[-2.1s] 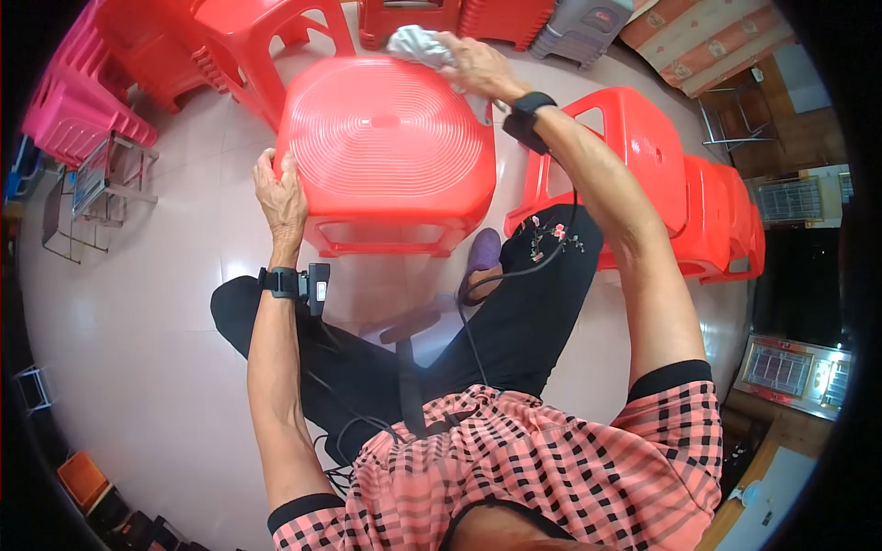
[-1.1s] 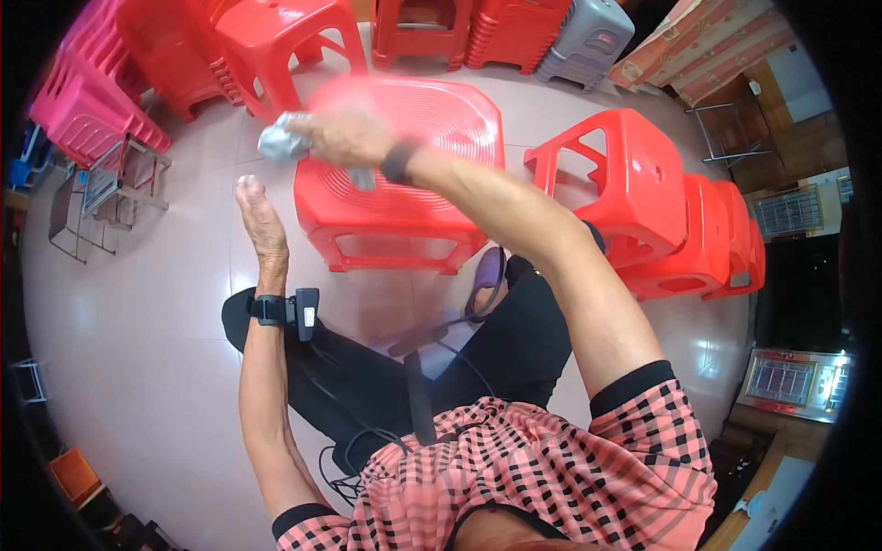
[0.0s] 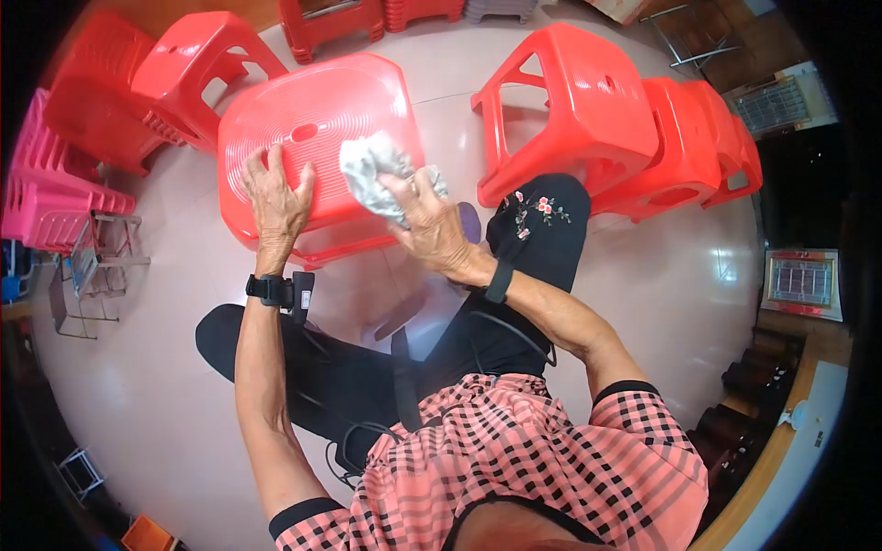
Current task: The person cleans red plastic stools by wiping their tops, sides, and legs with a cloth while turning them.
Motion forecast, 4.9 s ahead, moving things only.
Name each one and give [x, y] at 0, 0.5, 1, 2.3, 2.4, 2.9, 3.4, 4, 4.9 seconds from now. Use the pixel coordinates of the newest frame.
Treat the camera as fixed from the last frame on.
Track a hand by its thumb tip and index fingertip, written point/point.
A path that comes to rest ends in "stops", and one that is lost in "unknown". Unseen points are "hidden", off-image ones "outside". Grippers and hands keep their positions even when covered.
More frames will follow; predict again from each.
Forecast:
red plastic stool: [320, 152] [331, 156] [336, 142] [315, 157] [314, 155] [328, 155] [300, 189] [302, 186] [306, 181]
pale gray-white cloth: [379, 172] [390, 71] [413, 98] [406, 216] [399, 223] [424, 116] [363, 250] [387, 138] [412, 193]
left hand: [308, 167]/[279, 144] [304, 165]/[278, 140] [309, 167]/[283, 139] [303, 164]/[276, 140] [301, 164]/[273, 139] [303, 168]/[278, 141] [252, 203]/[229, 178] [301, 233]/[279, 196] [302, 232]/[280, 196]
right hand: [395, 224]/[384, 178] [400, 98]/[408, 66] [412, 100]/[416, 98] [395, 222]/[404, 211] [389, 222]/[399, 217] [421, 137]/[410, 136] [372, 231]/[369, 225] [388, 131]/[392, 114] [406, 200]/[414, 195]

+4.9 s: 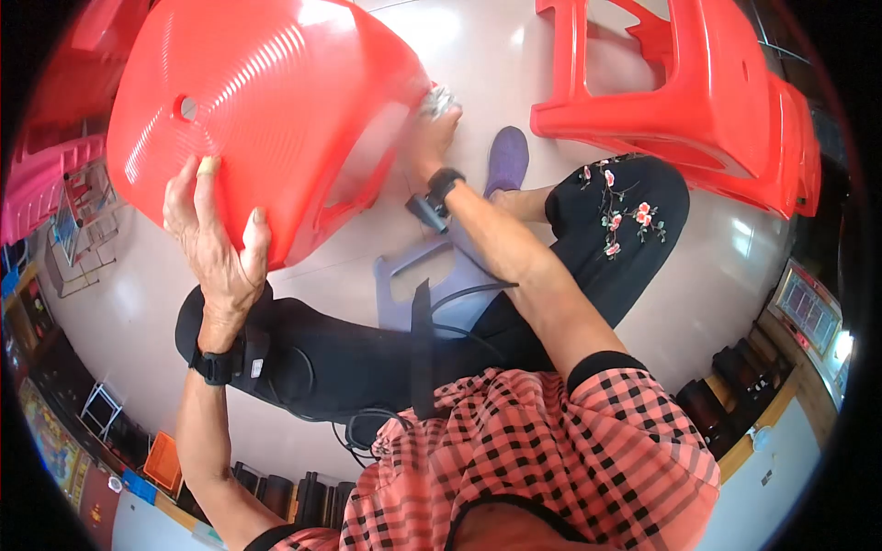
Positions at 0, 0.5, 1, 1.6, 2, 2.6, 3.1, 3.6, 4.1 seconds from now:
red plastic stool: [255, 121] [240, 144] [255, 134] [267, 99] [241, 108] [207, 163] [209, 170] [243, 130] [272, 77]
pale gray-white cloth: [438, 105] [334, 277] [453, 31] [448, 84] [430, 58] outside [160, 127] outside [430, 107]
left hand: [255, 209]/[211, 156] [256, 202]/[212, 155] [253, 211]/[213, 163] [258, 220]/[214, 167] [255, 216]/[214, 167] [233, 215]/[192, 176] [181, 258]/[166, 239] [221, 260]/[207, 234] [155, 173]/[140, 142]
right hand: [429, 114]/[440, 108] [339, 247]/[333, 246] [467, 43]/[476, 31] [455, 91]/[458, 87] [430, 43]/[406, 33] [263, 59]/[247, 28] [212, 124]/[176, 119] outside [413, 135]/[421, 106]

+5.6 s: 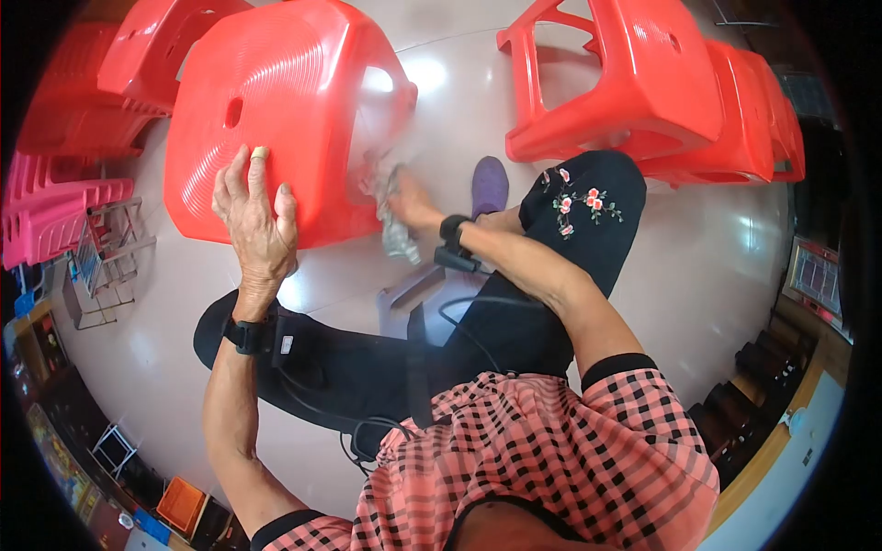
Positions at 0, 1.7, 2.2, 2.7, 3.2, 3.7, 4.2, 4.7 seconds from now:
red plastic stool: [283, 124] [310, 100] [306, 105] [277, 129] [295, 116] [305, 114] [304, 112] [296, 115]
pale gray-white cloth: [390, 207] [382, 23] [351, 4] [390, 61] [413, 117] [387, 95] [426, 132] [426, 177]
left hand: [283, 188]/[263, 149] [292, 193]/[269, 152] [295, 196]/[270, 154] [216, 217]/[189, 185] [263, 196]/[232, 159] [265, 203]/[228, 167] [265, 200]/[229, 164] [264, 195]/[230, 161]
right hand: [392, 190]/[389, 176] [392, 8]/[391, 9] outside/[355, 7] [403, 62]/[407, 65] [416, 115]/[425, 114] [403, 111]/[408, 103] [428, 158]/[437, 145] [420, 169]/[429, 163]

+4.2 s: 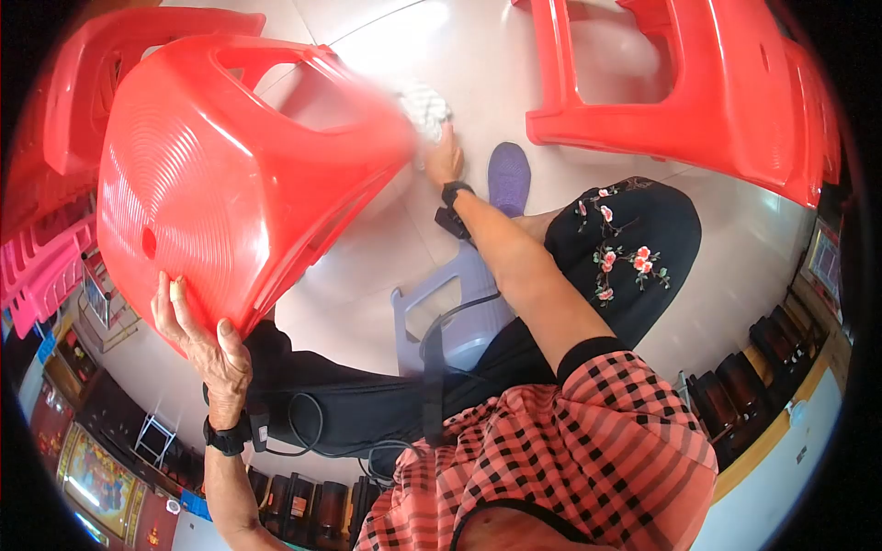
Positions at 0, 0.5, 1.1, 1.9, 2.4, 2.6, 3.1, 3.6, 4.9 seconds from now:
red plastic stool: [237, 179] [228, 189] [219, 174] [189, 207] [180, 246] [170, 273] [180, 305] [194, 256] [196, 247]
pale gray-white cloth: [425, 113] [428, 169] [323, 44] [287, 40] [150, 84] [148, 203] [129, 255] [159, 245] [154, 265]
left hand: [224, 319]/[172, 278] [223, 306]/[173, 267] [219, 304]/[167, 264] [219, 299]/[167, 267] [215, 298]/[164, 270] [213, 301]/[161, 275] [203, 308]/[157, 289] [154, 311]/[151, 298] [157, 320]/[152, 295]
right hand: [429, 145]/[439, 127] [420, 161]/[431, 149] [335, 50]/[328, 36] [285, 21]/[272, 29] [189, 154]/[172, 79] [212, 287]/[175, 256] [172, 296]/[148, 263] [197, 269]/[143, 233] [193, 272]/[163, 249]

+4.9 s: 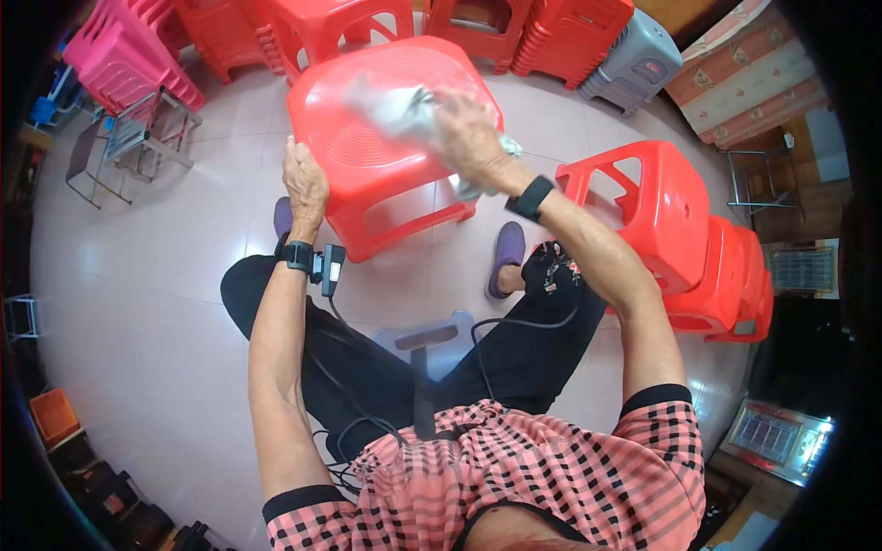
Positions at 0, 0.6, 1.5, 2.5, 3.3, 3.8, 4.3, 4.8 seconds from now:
red plastic stool: [390, 141] [387, 144] [389, 144] [405, 138] [409, 146] [408, 144] [409, 146] [419, 146]
pale gray-white cloth: [411, 113] [396, 73] [415, 93] [485, 104] [491, 172] [440, 221] [445, 113] [484, 85]
left hand: [300, 144]/[295, 135] [300, 146]/[293, 135] [306, 144]/[302, 135] [394, 199]/[389, 209] [348, 177]/[346, 196] [352, 166]/[340, 138] [399, 181]/[395, 150] [404, 182]/[399, 151]
right hand: [430, 137]/[432, 114] [340, 77]/[344, 68] [459, 108]/[466, 86] [510, 110]/[497, 120] [491, 194]/[497, 187] [431, 262]/[444, 233] [448, 143]/[461, 118] [482, 101]/[494, 87]

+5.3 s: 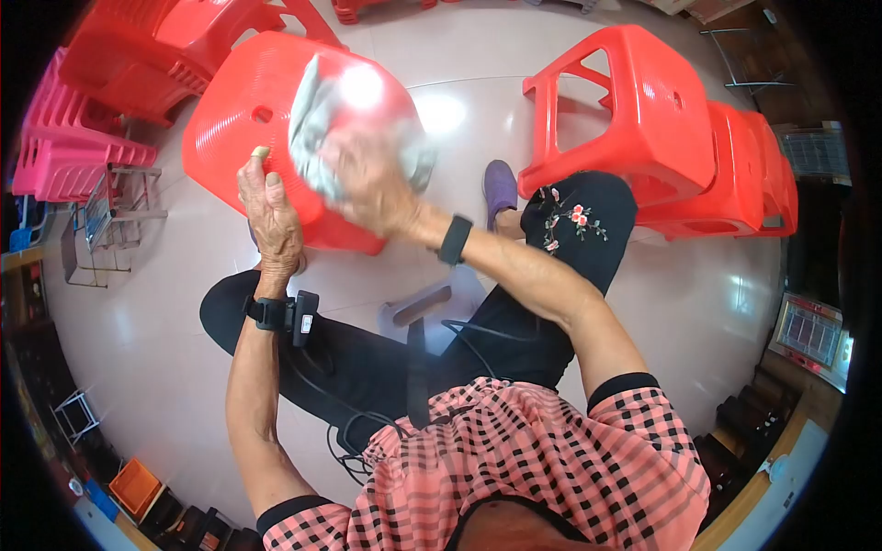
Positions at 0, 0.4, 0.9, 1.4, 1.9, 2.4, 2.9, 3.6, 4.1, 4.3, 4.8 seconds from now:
red plastic stool: [292, 138] [304, 136] [309, 134] [318, 133] [324, 137] [333, 129] [333, 121] [336, 124] [318, 127] [306, 130] [301, 136]
pale gray-white cloth: [324, 138] [359, 205] [350, 64] [431, 136] [386, 62] [401, 100] [411, 115] [435, 158] [424, 165] [420, 150] [354, 47]
left hand: [277, 173]/[267, 148] [301, 177]/[276, 149] [321, 185]/[289, 152] [320, 184]/[290, 151] [320, 184]/[291, 152] [319, 182]/[289, 154] [320, 186]/[283, 162] [319, 184]/[282, 158] [314, 181]/[286, 149] [316, 177]/[288, 146] [317, 174]/[290, 147]
right hand: [330, 194]/[326, 159] [387, 206]/[391, 187] [367, 70]/[377, 62] [427, 100]/[432, 98] [399, 77]/[394, 73] [408, 119]/[403, 120] [420, 134]/[422, 132] [428, 160]/[432, 163] [422, 137]/[419, 150] [418, 121]/[417, 125] [340, 67]/[349, 53]

